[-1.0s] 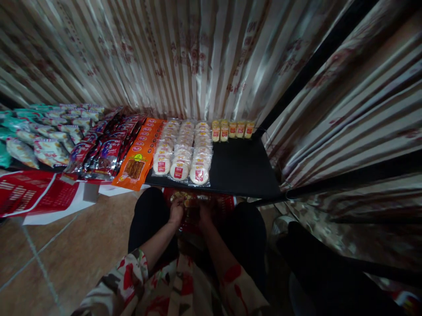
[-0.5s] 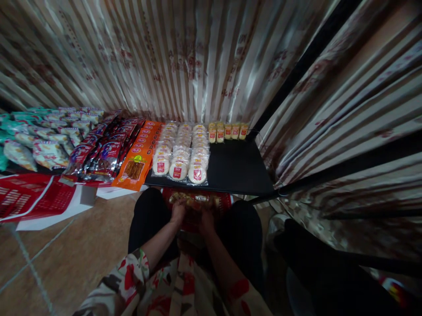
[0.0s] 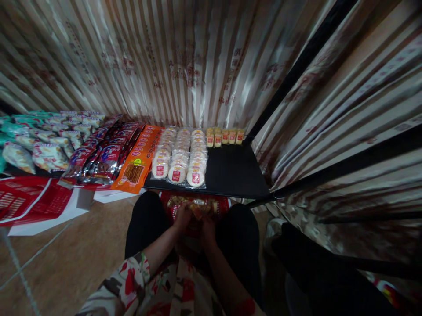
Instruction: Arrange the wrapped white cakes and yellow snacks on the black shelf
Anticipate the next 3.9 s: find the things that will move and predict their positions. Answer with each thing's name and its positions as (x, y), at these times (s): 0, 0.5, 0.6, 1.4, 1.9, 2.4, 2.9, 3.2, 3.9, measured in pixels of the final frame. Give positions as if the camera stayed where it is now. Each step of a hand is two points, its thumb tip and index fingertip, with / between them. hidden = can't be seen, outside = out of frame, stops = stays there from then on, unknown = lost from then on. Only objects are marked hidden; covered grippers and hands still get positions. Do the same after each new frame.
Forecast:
yellow wrapped snack with red label: (196, 212) (202, 214) (203, 212) (218, 201) (231, 181) (231, 164) (232, 150) (232, 144) (229, 139)
left hand: (190, 211)/(193, 204) (196, 209)/(200, 205) (197, 209)/(202, 204) (210, 200)/(209, 186) (222, 188)/(226, 183) (230, 171)/(229, 169) (232, 156)/(231, 156) (232, 148)/(232, 151) (230, 144)/(231, 148)

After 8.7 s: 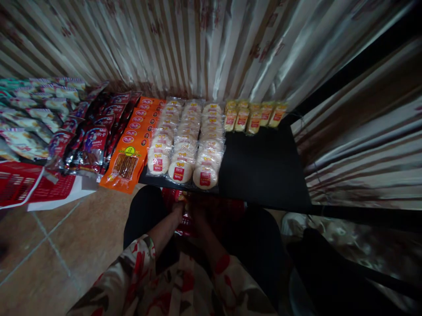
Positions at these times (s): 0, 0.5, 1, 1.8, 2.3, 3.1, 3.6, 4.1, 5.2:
yellow wrapped snack with red label: hidden hidden (204, 210) (229, 211) (241, 197) (260, 170) (271, 150) (272, 134) (265, 124)

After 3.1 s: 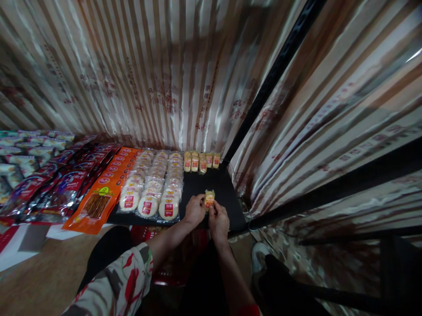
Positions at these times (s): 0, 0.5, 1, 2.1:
yellow wrapped snack with red label: (209, 199) (214, 183) (215, 173) (210, 166)
left hand: (204, 205)/(205, 198) (211, 188)/(212, 184) (213, 176)/(213, 173) (208, 171)/(209, 170)
right hand: (212, 207)/(211, 202) (215, 191)/(217, 185) (216, 178)/(217, 174) (212, 173)/(213, 166)

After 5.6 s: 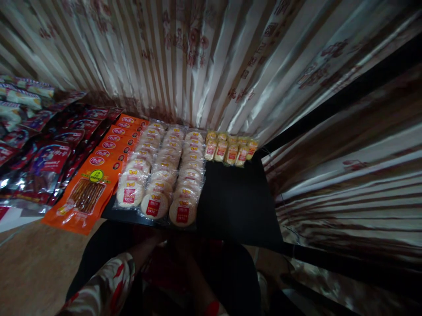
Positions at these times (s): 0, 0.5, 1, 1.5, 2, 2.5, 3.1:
yellow wrapped snack with red label: hidden hidden hidden (195, 272) (201, 298) outside outside

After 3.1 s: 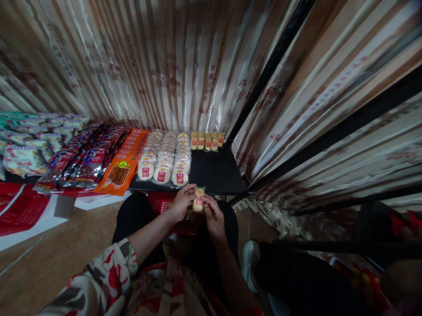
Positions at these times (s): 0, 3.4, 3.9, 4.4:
yellow wrapped snack with red label: (198, 200) (223, 145) stops
left hand: (199, 197)/(197, 186) (220, 154)/(222, 151) unknown
right hand: (205, 203)/(201, 200) (225, 149)/(228, 144) (225, 165)/(224, 161) (209, 201)/(207, 197)

